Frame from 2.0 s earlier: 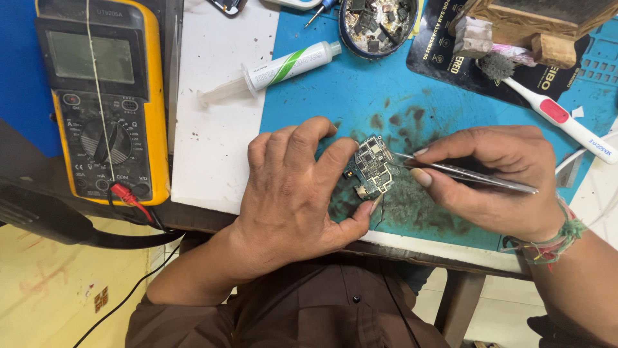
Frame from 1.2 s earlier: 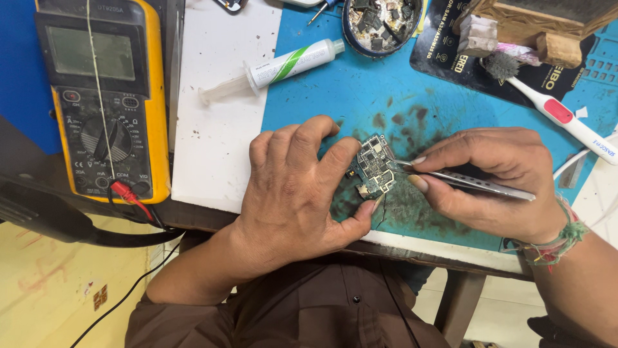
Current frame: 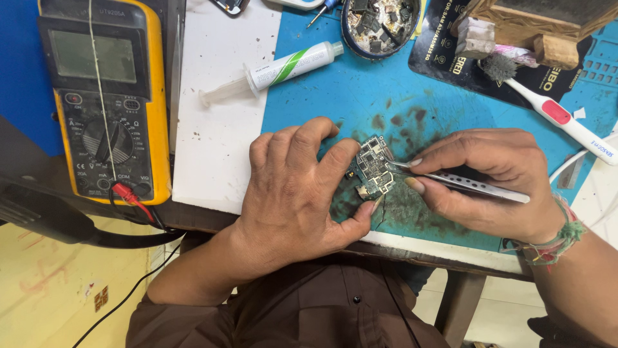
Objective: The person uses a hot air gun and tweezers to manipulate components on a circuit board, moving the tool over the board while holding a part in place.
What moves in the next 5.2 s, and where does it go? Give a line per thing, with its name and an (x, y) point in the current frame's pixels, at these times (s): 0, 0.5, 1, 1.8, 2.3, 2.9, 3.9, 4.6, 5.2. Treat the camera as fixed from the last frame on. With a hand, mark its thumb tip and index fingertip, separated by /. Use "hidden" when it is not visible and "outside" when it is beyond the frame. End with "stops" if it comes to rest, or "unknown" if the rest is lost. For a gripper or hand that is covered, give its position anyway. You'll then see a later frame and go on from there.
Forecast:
small circuit board: (373, 168) (374, 167) (372, 170) (376, 171) (377, 170) (378, 170) (378, 170) (398, 194) (403, 178)
metal tweezers: (462, 182) (466, 173) (466, 169) (461, 172) (462, 170) (462, 170) (471, 160) (532, 149) (531, 142)
left hand: (368, 211)/(350, 144) (370, 206)/(348, 143) (375, 209)/(356, 138) (367, 210)/(354, 142) (369, 210)/(355, 143) (369, 211)/(356, 143) (365, 213)/(350, 139) (388, 230)/(370, 174) (365, 201)/(398, 138)
right hand: (422, 189)/(418, 170) (426, 176)/(427, 149) (426, 167)/(429, 146) (424, 174)/(424, 160) (425, 171)/(425, 157) (425, 170)/(426, 158) (433, 159)/(432, 145) (491, 123)/(488, 112) (478, 133)/(491, 117)

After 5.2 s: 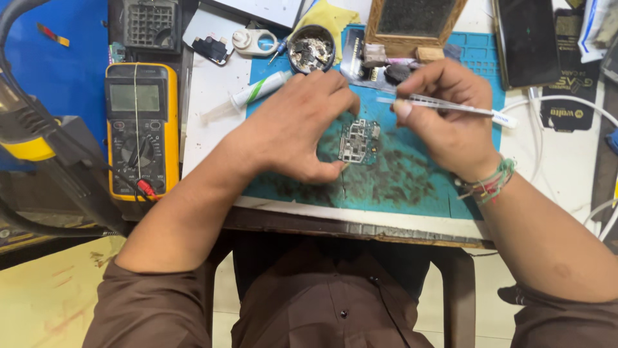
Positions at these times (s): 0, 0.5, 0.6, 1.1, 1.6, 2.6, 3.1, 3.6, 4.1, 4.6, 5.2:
small circuit board: (359, 142) (353, 123) (354, 123) (355, 134) (359, 150) (360, 120) (356, 119) (352, 119) (351, 128) (350, 123) (345, 118)
metal tweezers: (436, 104) (411, 117) (412, 114) (427, 106) outside (412, 125) (405, 125) (406, 124) (413, 119) (412, 113) (401, 118)
left hand: (337, 166)/(348, 114) (338, 152)/(346, 99) (338, 153)/(346, 98) (336, 163)/(343, 111) (339, 176)/(346, 129) (338, 149)/(348, 97) (337, 148)/(348, 96) (337, 148)/(344, 95) (333, 157)/(335, 108) (334, 151)/(331, 103) (333, 146)/(332, 97)
right hand: (402, 106)/(408, 94) (384, 129)/(383, 119) (383, 128)/(381, 117) (399, 111)/(401, 106) outside (383, 134)/(384, 127) (381, 134)/(380, 127) (382, 136)/(381, 126) (385, 132)/(386, 124) (382, 125)/(387, 119) (376, 128)/(376, 121)

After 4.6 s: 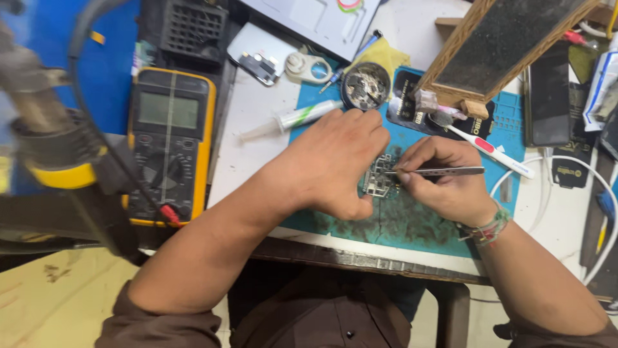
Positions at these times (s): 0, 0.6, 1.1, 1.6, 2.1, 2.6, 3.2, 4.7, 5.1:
flux syringe with white and green label: (290, 121) (290, 121) (285, 102) (284, 102) (284, 102) (284, 102) (284, 102) (288, 114) (288, 116)
left hand: (362, 200)/(365, 153) (362, 195)/(368, 148) (360, 196)/(366, 148) (359, 196)/(365, 148) (360, 195)/(365, 150) (360, 195)/(367, 149) (360, 196)/(366, 150) (370, 159)/(370, 153) (371, 159)/(369, 154)

